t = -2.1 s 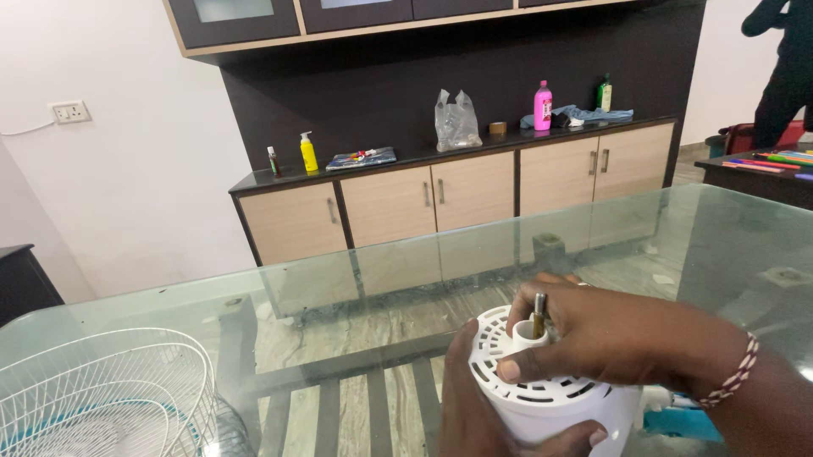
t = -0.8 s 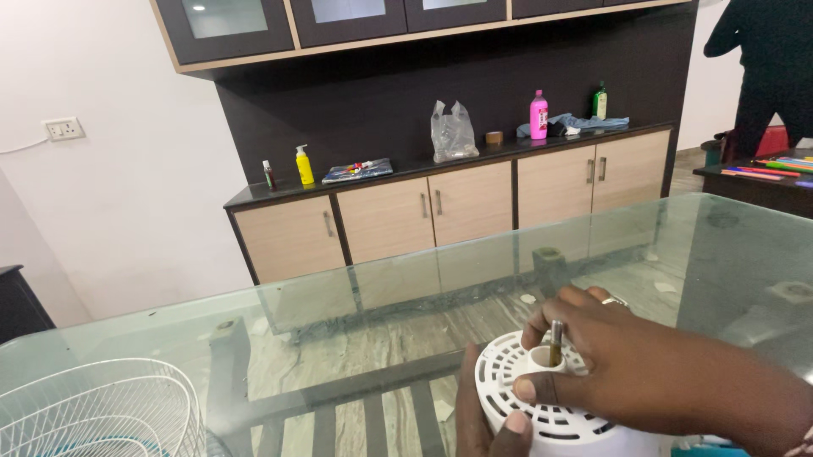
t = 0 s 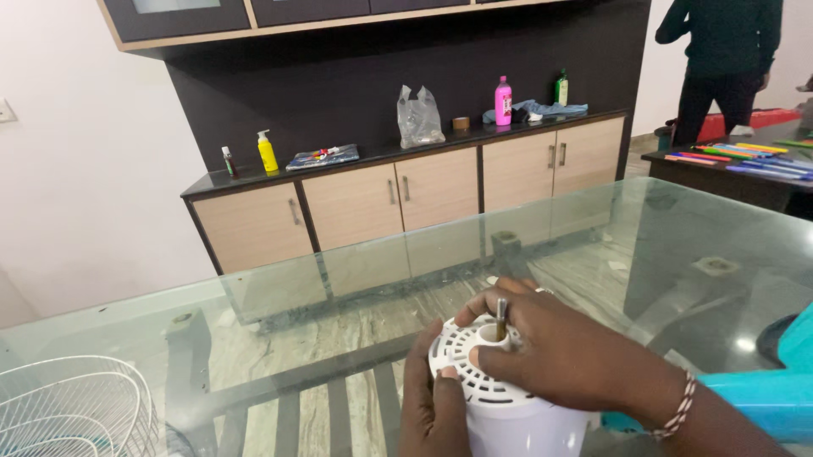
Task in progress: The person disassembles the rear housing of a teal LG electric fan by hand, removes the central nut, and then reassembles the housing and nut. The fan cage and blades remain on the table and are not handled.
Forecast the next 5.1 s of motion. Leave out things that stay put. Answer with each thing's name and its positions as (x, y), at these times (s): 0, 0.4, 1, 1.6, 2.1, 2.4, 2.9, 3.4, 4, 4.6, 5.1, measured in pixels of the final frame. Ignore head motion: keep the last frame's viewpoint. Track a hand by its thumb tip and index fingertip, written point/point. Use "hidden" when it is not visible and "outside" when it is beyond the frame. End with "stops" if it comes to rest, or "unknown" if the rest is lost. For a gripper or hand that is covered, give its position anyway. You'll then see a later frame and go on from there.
teal table fan with white motor housing: (622, 419) (664, 427) (657, 428) (657, 428) (657, 428) (657, 428) (642, 425) (720, 366) (709, 334) (710, 408) hidden
white round vented motor cover: (489, 359) (504, 387) (492, 352) (486, 342) (487, 354) (493, 353) (487, 353) (528, 180) (624, 148) (697, 206) (724, 221)
left hand: (445, 376)/(438, 329) (541, 436)/(467, 326) (520, 399)/(445, 321) (500, 370)/(438, 311) (488, 375)/(444, 321) (489, 387)/(442, 326) (508, 447)/(442, 335) (511, 296)/(466, 133) (677, 164)/(605, 52) (691, 295)/(744, 111) (703, 289)/(770, 106)
right hand: (475, 360)/(472, 333) (513, 325)/(480, 332) (525, 248)/(511, 269) (525, 238)/(506, 262) (509, 274)/(493, 290) (586, 325)/(559, 293) (640, 444)/(617, 377) (597, 372)/(629, 310) (553, 320)/(619, 288) (490, 319)/(562, 311) (635, 374)/(608, 330)

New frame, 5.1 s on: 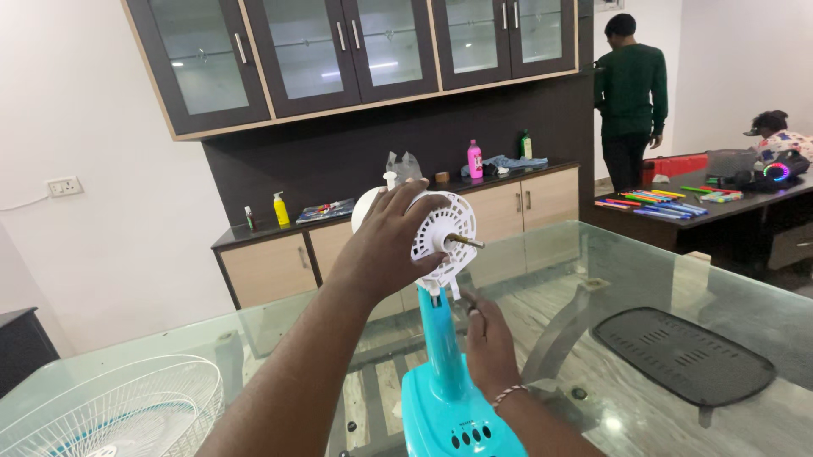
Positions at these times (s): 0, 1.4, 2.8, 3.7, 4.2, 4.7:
teal table fan with white motor housing: (440, 330) (427, 346) (401, 236) (406, 247) stops
white round vented motor cover: (441, 237) (450, 239) (458, 268) (463, 275) (465, 267) (463, 265)
left hand: (442, 260)/(443, 205) (444, 263)/(452, 200) (397, 216)/(370, 227) (405, 211)/(377, 228) (417, 207)/(372, 225) (400, 207)/(374, 234)
right hand: (473, 314)/(468, 297) outside (469, 281)/(475, 260) (435, 308)/(493, 235) (440, 312)/(476, 220) (439, 312)/(460, 214)

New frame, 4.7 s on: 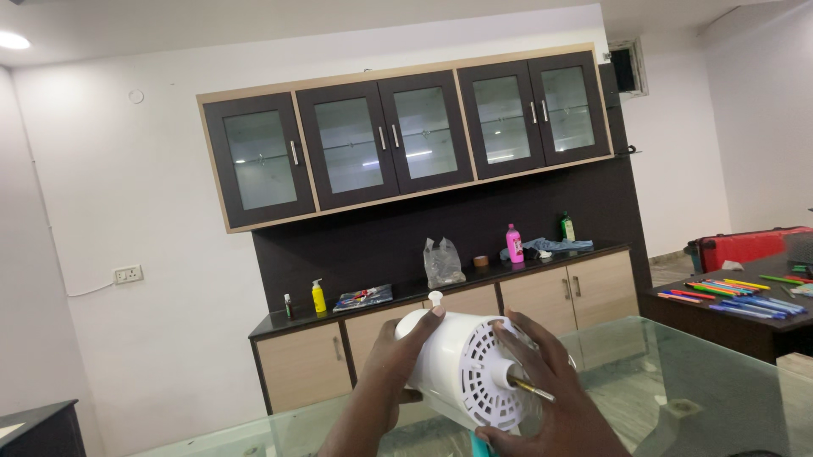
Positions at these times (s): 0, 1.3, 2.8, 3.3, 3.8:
right hand: (476, 428)/(494, 321) (499, 438)/(485, 337) (515, 439)/(490, 342) (485, 431)/(494, 316) (479, 419)/(498, 326)

